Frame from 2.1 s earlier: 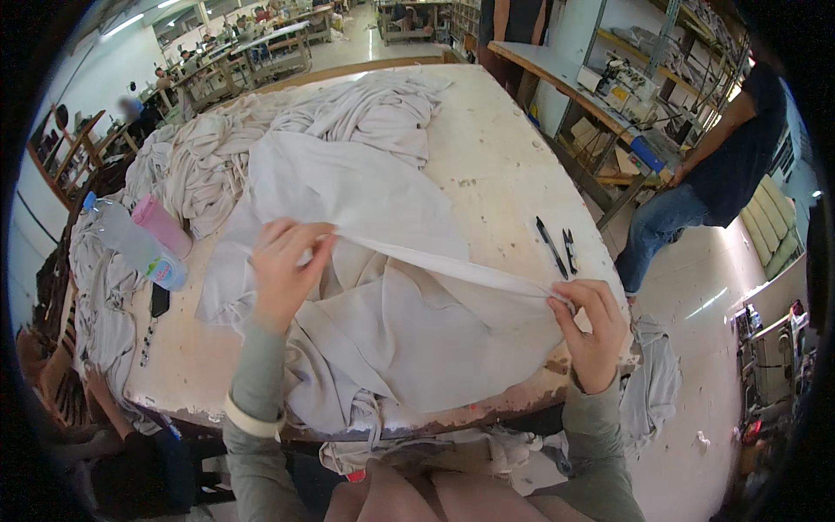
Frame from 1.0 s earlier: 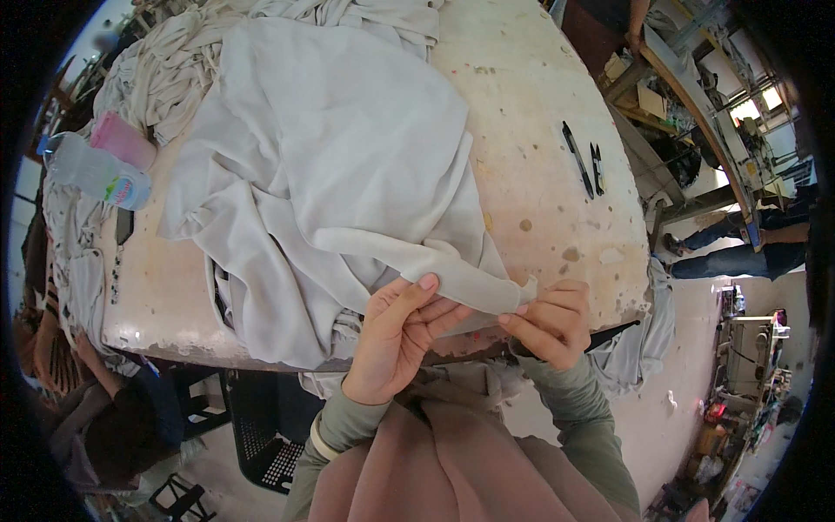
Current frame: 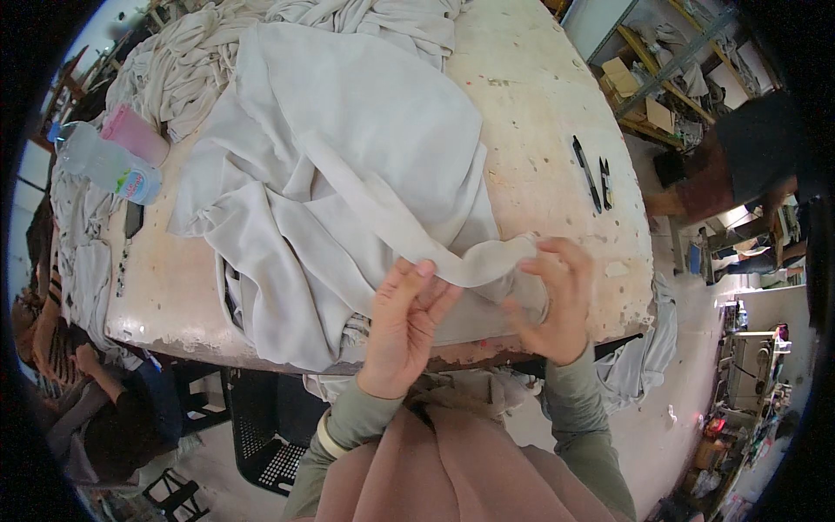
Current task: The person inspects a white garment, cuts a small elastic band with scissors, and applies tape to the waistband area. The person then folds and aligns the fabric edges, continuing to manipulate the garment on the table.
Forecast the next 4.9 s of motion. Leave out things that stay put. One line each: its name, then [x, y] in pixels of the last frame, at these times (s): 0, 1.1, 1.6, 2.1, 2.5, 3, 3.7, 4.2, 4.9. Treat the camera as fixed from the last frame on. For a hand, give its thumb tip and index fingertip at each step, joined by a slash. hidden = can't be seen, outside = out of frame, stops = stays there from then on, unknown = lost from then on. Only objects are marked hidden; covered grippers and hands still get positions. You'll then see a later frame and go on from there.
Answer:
white garment: [346, 196] [336, 196] [344, 173] [368, 195] [381, 194] [374, 193] [410, 196] [413, 218] [398, 218]
left hand: [417, 266]/[427, 255] [397, 212]/[410, 211] [327, 159]/[335, 155] [298, 157]/[309, 154] [402, 190]/[424, 200] [318, 161]/[334, 155] [294, 154]/[305, 150] [410, 300]/[432, 293] [381, 318]/[399, 321]
right hand: [521, 291]/[527, 259] [453, 252]/[434, 221] [525, 209]/[518, 193] [654, 170]/[654, 165] [465, 207]/[474, 176] [564, 164]/[570, 156] [612, 157]/[614, 150] [641, 162]/[641, 152] [413, 296]/[408, 280]

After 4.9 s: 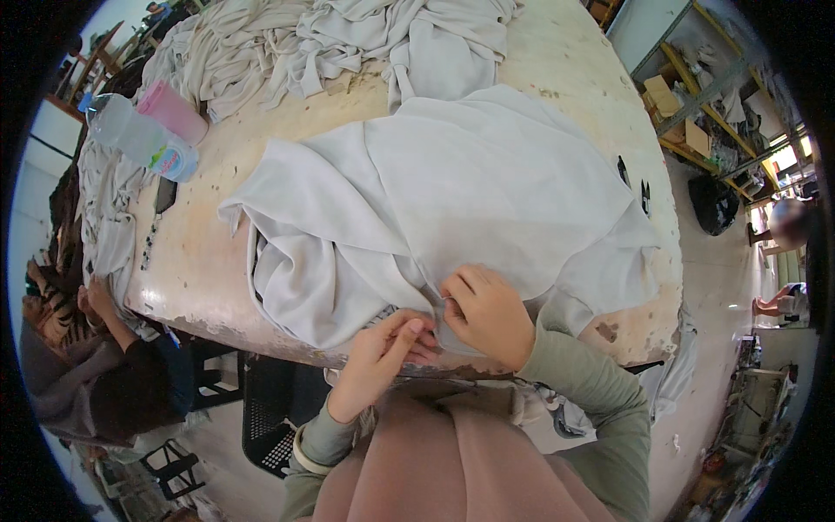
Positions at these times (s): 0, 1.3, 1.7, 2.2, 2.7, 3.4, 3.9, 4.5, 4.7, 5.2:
white garment: [444, 222] [465, 224] [461, 222] [449, 228] [435, 240] [428, 239] [428, 241] [477, 236] [476, 232] [472, 239]
left hand: [416, 321]/[433, 324] [384, 223]/[405, 254] [286, 228]/[298, 211] [296, 306]/[301, 290] [274, 291]/[283, 294] [416, 333]/[411, 329] [371, 273]/[353, 241] [371, 246]/[362, 244] [316, 243]/[309, 251] [207, 233]/[197, 229]
right hand: [450, 301]/[448, 285] [569, 270]/[572, 248] [653, 233]/[656, 222] [672, 222]/[673, 215] [530, 265]/[526, 250] [468, 340]/[462, 298] [547, 346]/[555, 328] [736, 250]/[720, 253] [723, 237]/[713, 239] [696, 231]/[687, 241]

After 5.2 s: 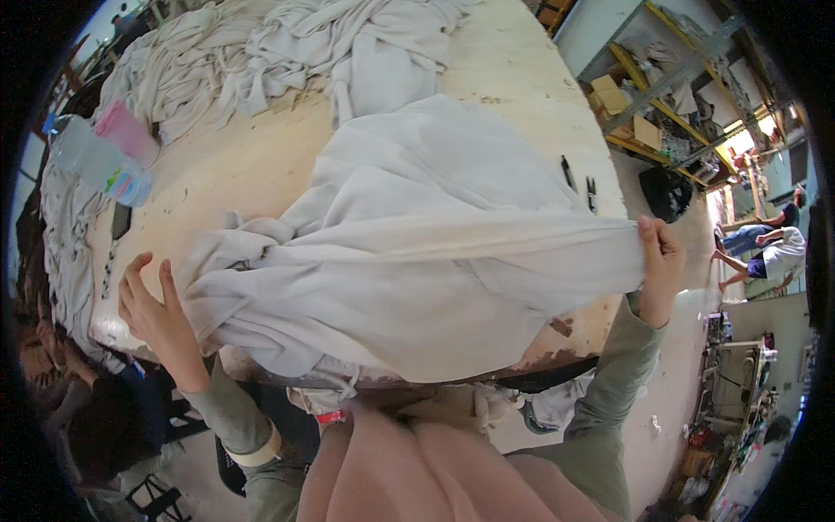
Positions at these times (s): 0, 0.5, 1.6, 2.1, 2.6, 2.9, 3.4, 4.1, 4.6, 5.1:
white garment: [417, 248] [440, 249] [374, 255] [381, 257] [378, 266] [381, 263] [386, 268] [410, 256] [420, 260] [418, 266]
left hand: [160, 258]/[151, 255] [295, 255]/[299, 243] [232, 316]/[229, 316] [289, 399]/[282, 389] [273, 298]/[272, 285] [308, 200]/[322, 204] [214, 243]/[211, 239] [406, 386]/[421, 362] [375, 370]/[379, 356] [350, 330]/[310, 303]
right hand: [645, 220]/[636, 231] [725, 218]/[710, 221] [638, 257]/[635, 250] [634, 239]/[639, 235] [340, 181]/[338, 171] [335, 221]/[339, 215] [409, 165]/[407, 161] [447, 116]/[437, 111] [447, 115]/[433, 111] [357, 158]/[352, 146]

